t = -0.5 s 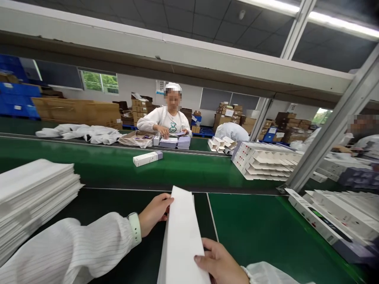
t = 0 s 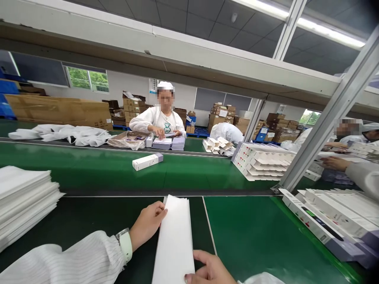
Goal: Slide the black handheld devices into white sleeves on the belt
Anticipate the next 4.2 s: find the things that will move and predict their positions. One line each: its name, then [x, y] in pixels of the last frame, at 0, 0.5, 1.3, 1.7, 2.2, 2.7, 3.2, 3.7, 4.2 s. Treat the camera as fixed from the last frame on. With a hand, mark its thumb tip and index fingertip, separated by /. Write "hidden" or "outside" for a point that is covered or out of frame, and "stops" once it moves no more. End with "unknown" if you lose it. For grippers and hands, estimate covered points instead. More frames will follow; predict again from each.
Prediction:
thin stack of white sleeves: [175, 246] [176, 244] [181, 239] stops
left hand: [169, 209]/[166, 218] [163, 210]/[160, 201] [127, 221]/[125, 201] unknown

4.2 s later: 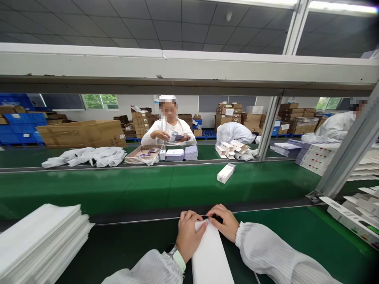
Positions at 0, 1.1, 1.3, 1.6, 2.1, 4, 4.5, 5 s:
thin stack of white sleeves: [210, 260] [211, 271] [211, 268] [211, 269] [212, 268] [210, 256] [209, 253] [208, 250]
left hand: [203, 221]/[204, 223] [206, 231]/[207, 231] [206, 231]/[207, 231] [208, 232]/[209, 229] [208, 233]/[206, 232] [187, 238]/[180, 230] unknown
right hand: [211, 218]/[206, 217] [214, 235]/[215, 233] [214, 233]/[213, 227] [213, 231]/[208, 225] [213, 231]/[214, 229] [222, 212]/[220, 205] unknown

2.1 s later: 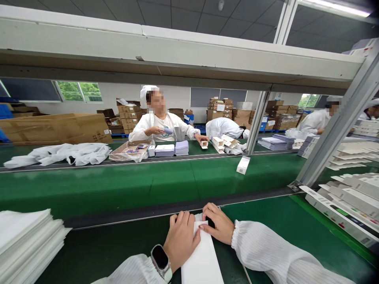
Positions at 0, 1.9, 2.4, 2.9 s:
thin stack of white sleeves: [202, 260] [199, 250] [198, 248] [197, 246]
left hand: [198, 228]/[196, 227] [177, 235]/[170, 227] unknown
right hand: [203, 225]/[204, 223] [212, 206]/[210, 199] unknown

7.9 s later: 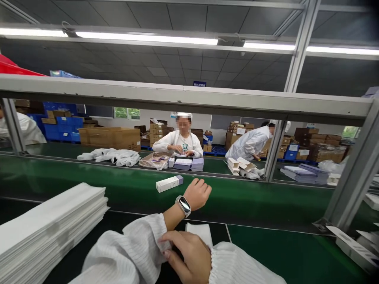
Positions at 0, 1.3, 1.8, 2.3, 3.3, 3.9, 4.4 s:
thin stack of white sleeves: [200, 235] [201, 244] [202, 243] [201, 247] [201, 244] stops
left hand: [208, 190]/[210, 190] [199, 227]/[204, 219] [200, 223]/[201, 221] [201, 216]/[197, 224] [190, 219]/[193, 222] [193, 215]/[196, 221] [199, 218]/[192, 225]
right hand: [171, 254]/[163, 240] [206, 222]/[202, 221] [207, 219]/[205, 220] [204, 221]/[206, 225] [210, 209]/[211, 225] stops

